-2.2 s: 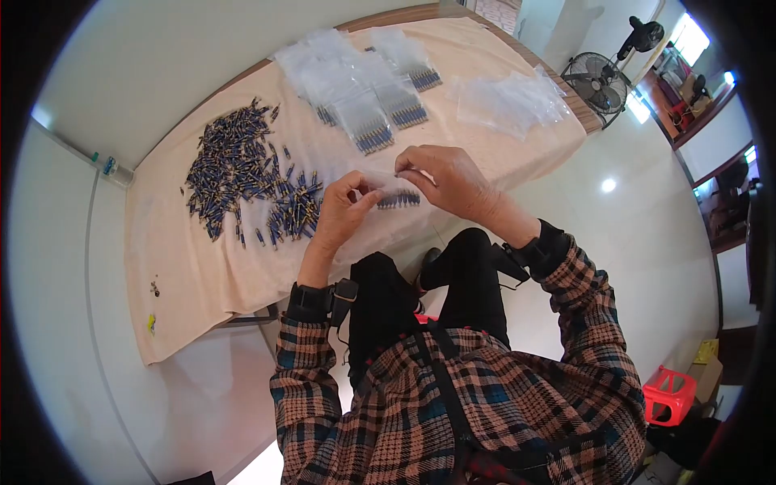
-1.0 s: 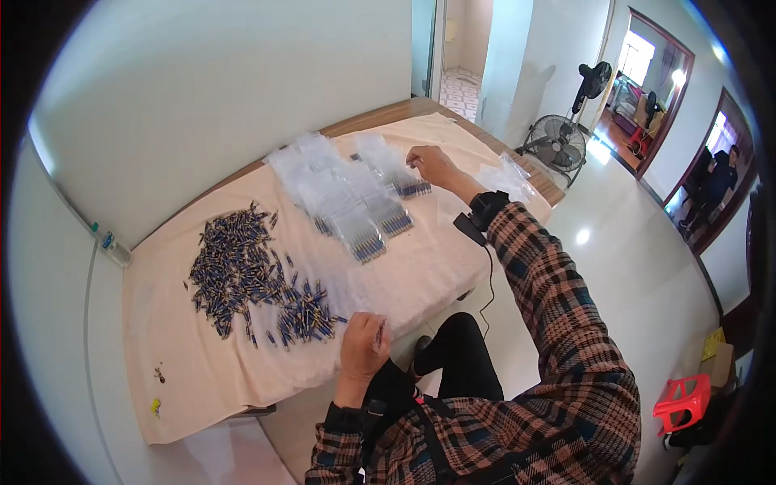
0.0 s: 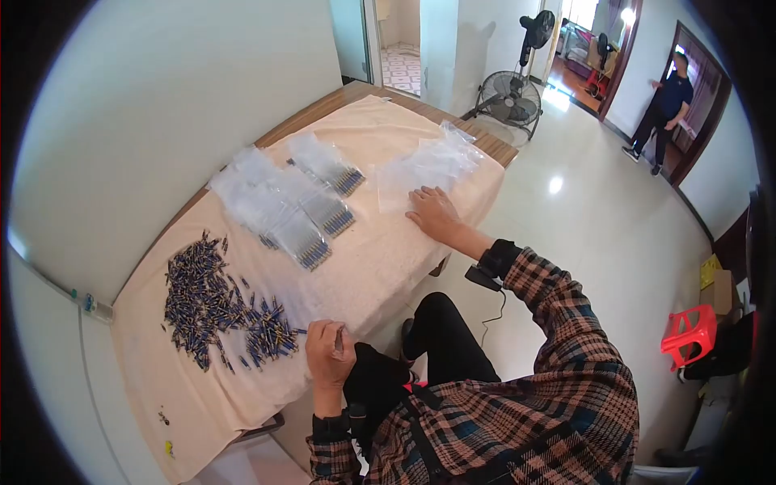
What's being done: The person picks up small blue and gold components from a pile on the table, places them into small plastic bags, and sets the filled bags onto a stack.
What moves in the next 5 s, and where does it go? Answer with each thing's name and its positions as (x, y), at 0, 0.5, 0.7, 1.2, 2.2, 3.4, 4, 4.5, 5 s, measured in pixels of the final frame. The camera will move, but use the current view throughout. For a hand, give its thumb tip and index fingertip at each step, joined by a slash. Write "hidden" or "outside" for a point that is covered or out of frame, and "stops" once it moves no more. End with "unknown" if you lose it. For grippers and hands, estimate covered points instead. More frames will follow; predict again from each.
clear plastic zip bag: (405, 186) (419, 198) (411, 251) (359, 344) (355, 341) (341, 345) (334, 335) (350, 332) (356, 323)
left hand: (342, 332)/(341, 326) (341, 330)/(341, 325) (340, 330)/(338, 324) (335, 354)/(338, 352) (358, 361)/(341, 353) (361, 362)/(357, 367) (352, 345)/(347, 360) (357, 353)/(354, 358) (333, 347)/(332, 350)
right hand: (412, 210)/(411, 196) (434, 216)/(425, 204) (426, 235)/(408, 233) (373, 329)/(362, 329) (361, 357)/(375, 353) (362, 343)/(359, 335) (356, 340)/(357, 333) (363, 321)/(364, 314) (369, 309)/(361, 305)

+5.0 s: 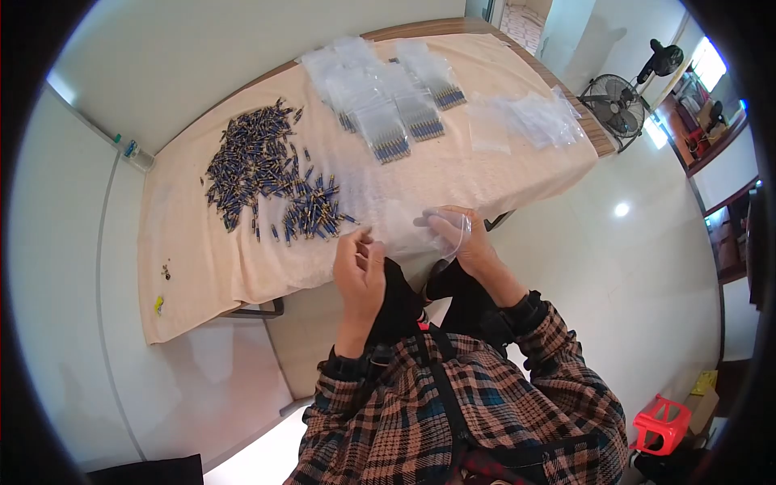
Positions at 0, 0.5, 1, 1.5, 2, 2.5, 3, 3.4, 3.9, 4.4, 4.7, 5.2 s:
clear plastic zip bag: (415, 228) (412, 249) (406, 213) (411, 183) (421, 176) stops
handful of blue and gold components: (312, 209) (312, 209) (312, 209) (312, 209) (312, 209) (312, 209) (301, 206) (292, 184) (281, 203) (303, 199) stops
left hand: (381, 242)/(378, 245) (376, 237)/(383, 248) (363, 222)/(371, 224) (343, 247)/(343, 239) (320, 217)/(321, 204) (298, 234)/(278, 217) (300, 221)/(289, 195) (294, 193)/(293, 171) (310, 239)/(311, 225) (312, 234)/(311, 230) (299, 211)/(298, 209) (302, 206)/(298, 191)
right hand: (435, 218)/(426, 212) (421, 254)/(423, 261) (433, 224)/(440, 232) (436, 184)/(441, 191) (456, 172)/(453, 157) (357, 221)/(354, 197) (323, 216)/(309, 192) (312, 188)/(299, 167) (308, 201)/(289, 175) (331, 195)/(314, 185) (321, 180)/(317, 180) (336, 173)/(325, 172)

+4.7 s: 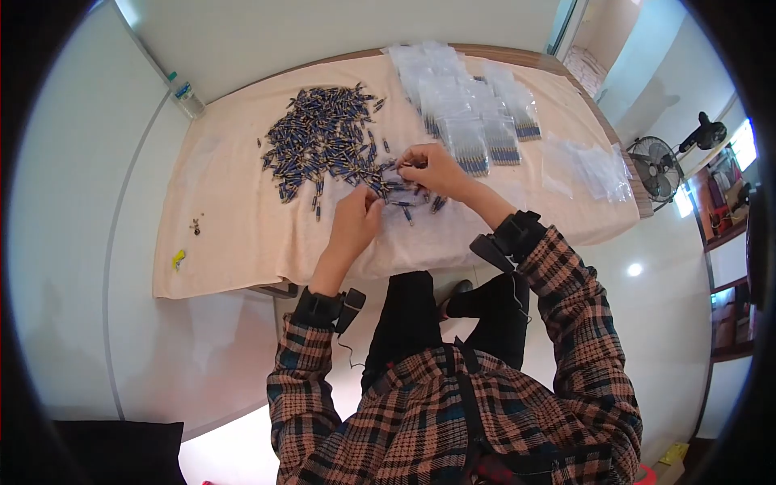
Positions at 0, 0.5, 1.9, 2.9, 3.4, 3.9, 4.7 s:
small bunch of blue and gold components: hidden hidden (422, 204) (433, 223) (433, 222) (399, 223) (440, 233)
left hand: (376, 201)/(375, 198) (377, 197)/(376, 180) (404, 211)/(405, 201) (429, 222)/(434, 219) (427, 221)/(430, 213) (395, 223)/(398, 213) (426, 235)/(434, 233)
right hand: (406, 177)/(399, 175) (423, 174)/(411, 169) (433, 216)/(432, 213) (441, 219)/(438, 213) (439, 215)/(438, 213) (434, 215)/(441, 217) (437, 225)/(437, 229)

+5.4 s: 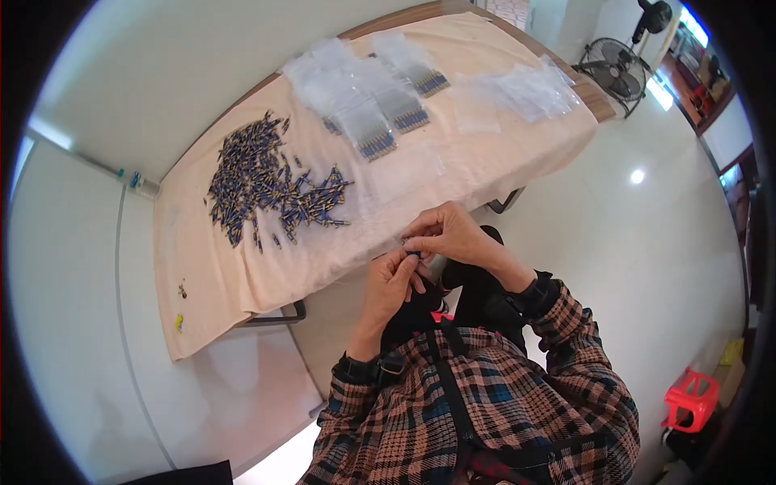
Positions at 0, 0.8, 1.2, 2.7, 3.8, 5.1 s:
small bunch of blue and gold components: (413, 253) (467, 201) (453, 152) (420, 169) (415, 159) (409, 162)
left hand: (413, 255)/(425, 261) (421, 219)/(420, 213) (393, 188)/(389, 172) (398, 195)/(401, 177) (409, 207)/(420, 188) (406, 203)/(418, 187)
right hand: (408, 243)/(407, 240) (476, 196)/(472, 196) (465, 143)/(462, 145) (432, 162)/(433, 157) (417, 167)/(420, 146) (430, 163)/(421, 147)

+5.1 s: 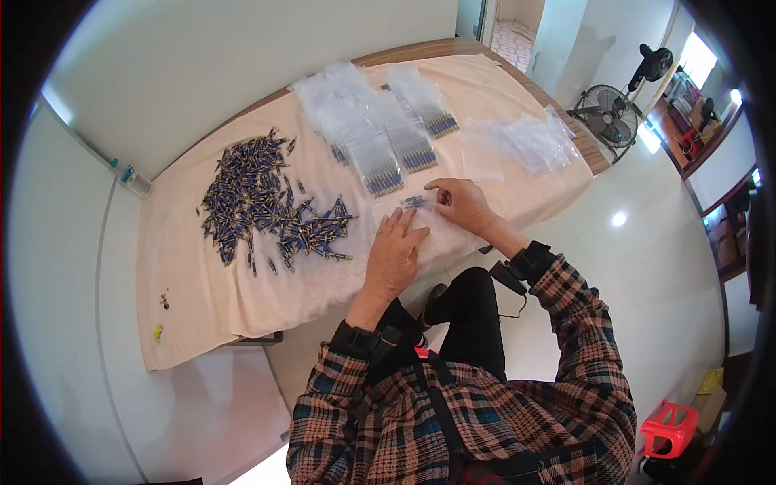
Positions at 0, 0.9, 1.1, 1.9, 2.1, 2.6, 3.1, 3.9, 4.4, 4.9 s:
clear plastic zip bag: (415, 206) (400, 219) stops
small bunch of blue and gold components: hidden hidden hidden (334, 236) (323, 233) (333, 232) (317, 247) (320, 248) (310, 247) (298, 258)
left hand: (411, 244)/(424, 229) (370, 273)/(378, 257) (325, 281)/(328, 270) (312, 284)/(315, 277) (314, 285)/(315, 276) (312, 282)/(315, 275) (314, 267)/(311, 258) (319, 252)/(321, 252) (304, 251)/(303, 245) (301, 262)/(299, 259)
right hand: (436, 206)/(429, 189) (385, 219)/(375, 200) (348, 233)/(338, 209) (334, 244)/(328, 231) (323, 241)/(321, 232) (335, 234)/(333, 231) (326, 242)/(327, 243) (326, 252)/(325, 254) (325, 246)/(323, 248) (339, 223)/(330, 217)

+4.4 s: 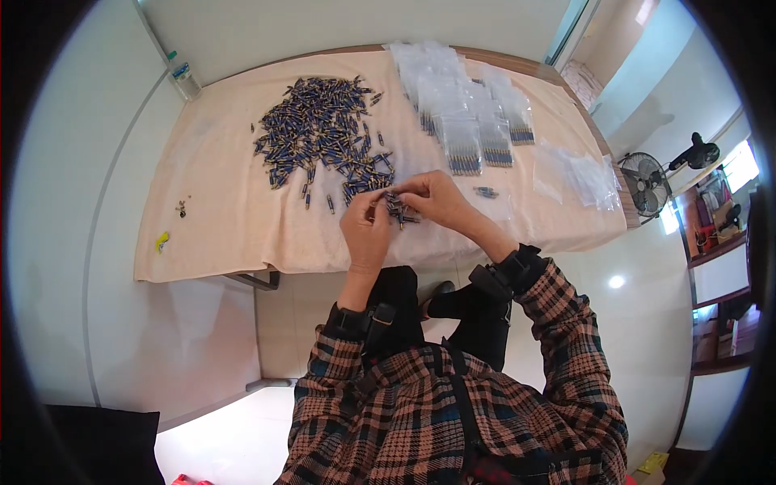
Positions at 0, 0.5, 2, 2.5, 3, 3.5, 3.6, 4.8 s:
small bunch of blue and gold components: (388, 196) (371, 204) (374, 204) (376, 204) (414, 218) (441, 229) (453, 233) (536, 221)
left hand: (384, 198)/(384, 192) (373, 208)/(372, 205) (377, 210)/(378, 209) (378, 208)/(378, 209) (407, 217)/(412, 221) (438, 233)/(440, 240) (449, 238)/(453, 245) (483, 225)/(486, 214)
right hand: (403, 201)/(397, 202) (425, 184)/(416, 176) (426, 191)/(425, 187) (423, 214)/(419, 210) (421, 211)/(414, 210) (450, 224)/(442, 216) (461, 230)/(452, 221) (546, 220)/(541, 218)

